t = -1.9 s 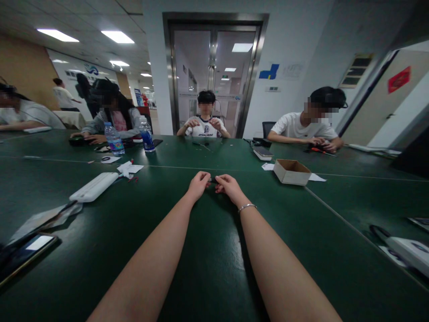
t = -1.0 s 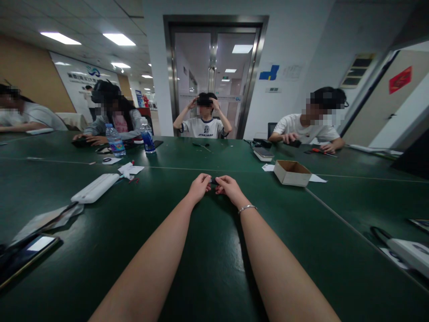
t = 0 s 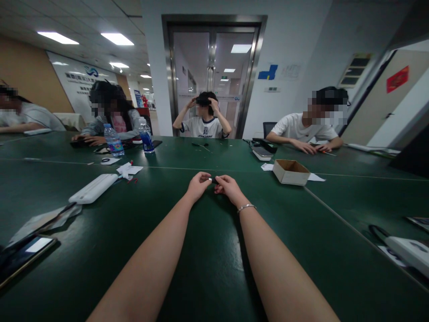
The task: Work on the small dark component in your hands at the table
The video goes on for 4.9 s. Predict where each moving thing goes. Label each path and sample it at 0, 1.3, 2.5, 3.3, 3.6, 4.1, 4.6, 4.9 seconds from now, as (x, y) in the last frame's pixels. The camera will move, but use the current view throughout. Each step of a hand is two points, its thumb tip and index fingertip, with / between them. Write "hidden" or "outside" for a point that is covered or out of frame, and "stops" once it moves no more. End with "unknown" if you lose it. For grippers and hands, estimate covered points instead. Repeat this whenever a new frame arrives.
left hand: (211, 180)/(210, 176) (210, 179)/(213, 178) (212, 178)/(211, 179) (212, 178)/(211, 186) (213, 176)/(211, 184) (212, 177)/(211, 179) (209, 176)/(209, 187) (209, 176)/(209, 188)

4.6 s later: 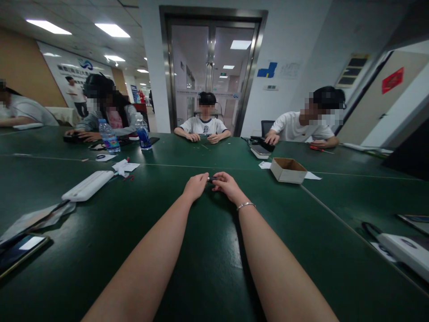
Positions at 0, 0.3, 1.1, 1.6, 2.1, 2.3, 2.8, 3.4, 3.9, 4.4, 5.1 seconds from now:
left hand: (207, 174)/(207, 185) (207, 174)/(207, 186) (208, 176)/(208, 182) (209, 176)/(210, 176) (208, 174)/(206, 186) (205, 171)/(207, 177) stops

